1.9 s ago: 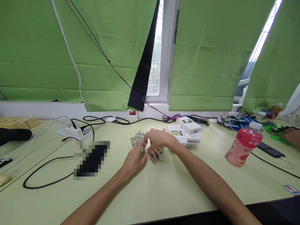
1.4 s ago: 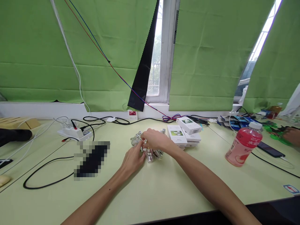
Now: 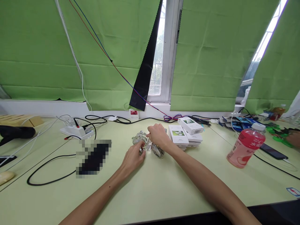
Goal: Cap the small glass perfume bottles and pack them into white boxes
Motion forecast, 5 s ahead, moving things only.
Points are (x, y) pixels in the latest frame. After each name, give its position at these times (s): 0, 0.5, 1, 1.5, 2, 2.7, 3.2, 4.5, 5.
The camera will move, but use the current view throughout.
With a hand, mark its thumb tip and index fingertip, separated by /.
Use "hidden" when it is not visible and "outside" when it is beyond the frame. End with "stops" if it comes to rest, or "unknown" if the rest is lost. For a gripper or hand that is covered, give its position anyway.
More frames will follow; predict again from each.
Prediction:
slim perfume bottle with gold cap: (149, 146) (149, 144) (150, 144) hidden hidden (153, 135) stops
left hand: (144, 151)/(145, 148) (143, 151)/(146, 147) (147, 153)/(150, 145) (148, 155)/(149, 142) (144, 145)/(145, 143) (136, 141)/(138, 136) (138, 140)/(139, 136) (139, 144)/(136, 144) (139, 146)/(138, 146)
right hand: (147, 135)/(150, 134) (149, 135)/(150, 134) (152, 133)/(152, 133) (154, 133)/(153, 134) (145, 130)/(143, 130) (142, 148)/(139, 150) (141, 151)/(140, 152) (146, 150)/(143, 152) (147, 148)/(143, 149)

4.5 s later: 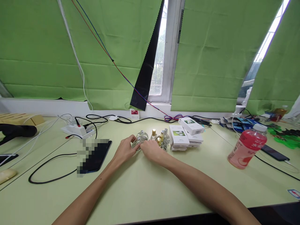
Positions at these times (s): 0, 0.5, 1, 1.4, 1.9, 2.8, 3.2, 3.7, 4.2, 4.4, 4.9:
round clear glass perfume bottle: (137, 144) (137, 144) (138, 144) (138, 146) (138, 147) (140, 149) (141, 149) (139, 149) stops
left hand: (139, 144)/(137, 144) (139, 145)/(138, 145) (140, 147)/(139, 145) (140, 149)/(140, 146) (140, 150)/(141, 146) (143, 151)/(143, 148) (146, 151)/(148, 145) (145, 149)/(144, 151) (144, 149)/(143, 152) (144, 149)/(143, 151) (144, 150)/(145, 149)
right hand: (146, 149)/(143, 151) (148, 147)/(143, 149) (148, 147)/(143, 147) (148, 145)/(145, 147) (145, 137)/(141, 136) (149, 148)/(143, 144) (150, 144)/(144, 141) (146, 143)/(139, 138) (143, 144)/(138, 143) stops

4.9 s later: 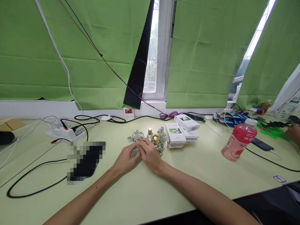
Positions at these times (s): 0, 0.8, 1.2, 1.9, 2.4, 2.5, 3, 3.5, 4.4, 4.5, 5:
right hand: (139, 146)/(133, 143) (139, 146)/(134, 148) (140, 146)/(135, 149) (138, 144)/(136, 149) (139, 144)/(136, 151) (138, 144)/(136, 150) (139, 146)/(134, 146) (138, 148)/(134, 143) (146, 153)/(141, 144) (147, 155)/(141, 146) (148, 156)/(141, 150)

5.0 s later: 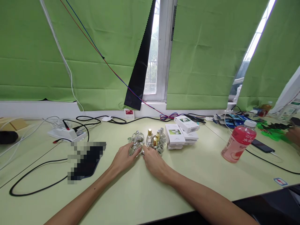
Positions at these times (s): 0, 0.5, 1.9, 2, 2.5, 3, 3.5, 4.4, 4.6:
small silver bottle cap: (142, 151) (142, 146) (142, 143) (142, 144) (138, 154) (133, 136) (137, 139) (137, 141) (137, 142)
left hand: (140, 147)/(137, 149) (140, 148)/(137, 149) (143, 150)/(140, 148) (142, 150)/(140, 148) (136, 155)/(139, 150) (141, 151)/(139, 151) (143, 151)/(140, 150) (144, 152)/(143, 148) (144, 152)/(144, 147)
right hand: (147, 157)/(141, 151) (143, 149)/(139, 143) (145, 147)/(141, 141) (144, 148)/(139, 141) (139, 157)/(134, 150) (131, 136)/(131, 134) (136, 141)/(136, 141) (139, 143)/(138, 143) (138, 144)/(138, 144)

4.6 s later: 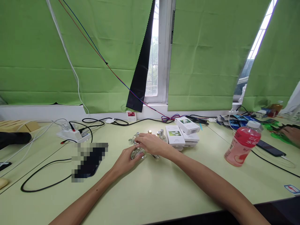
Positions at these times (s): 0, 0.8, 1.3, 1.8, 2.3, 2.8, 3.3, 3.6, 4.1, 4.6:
round clear glass perfume bottle: (136, 153) (137, 153) (137, 154) (138, 153) (139, 152) (139, 153) (139, 153) (139, 155) (138, 160) (139, 158)
stack of white boxes: (182, 133) (182, 133) (182, 133) (182, 133) (183, 134) (181, 134) (175, 134) (174, 134) (172, 133) (171, 134)
left hand: (143, 153)/(144, 148) (142, 153)/(142, 150) (143, 153)/(142, 151) (140, 147)/(137, 147) (140, 147)/(137, 149) (140, 147)/(137, 149) (140, 147)/(137, 149) (139, 148)/(136, 152) (140, 153)/(136, 157) (141, 151)/(137, 155)
right hand: (137, 146)/(137, 145) (137, 145)/(139, 147) (134, 146)/(138, 145) (180, 113)/(180, 111) (189, 116)/(184, 125) (186, 123)/(183, 124) (179, 123)/(177, 123) (178, 122)/(176, 123) (175, 120)/(174, 123) (168, 116)/(168, 114)

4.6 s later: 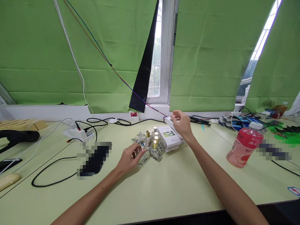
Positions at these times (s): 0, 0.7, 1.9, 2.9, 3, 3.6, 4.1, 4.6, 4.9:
left hand: (144, 150)/(140, 154) (143, 157)/(143, 158) stops
right hand: (170, 116)/(170, 114) (141, 148)/(134, 145) (140, 150)/(139, 145) (142, 150)/(139, 144) stops

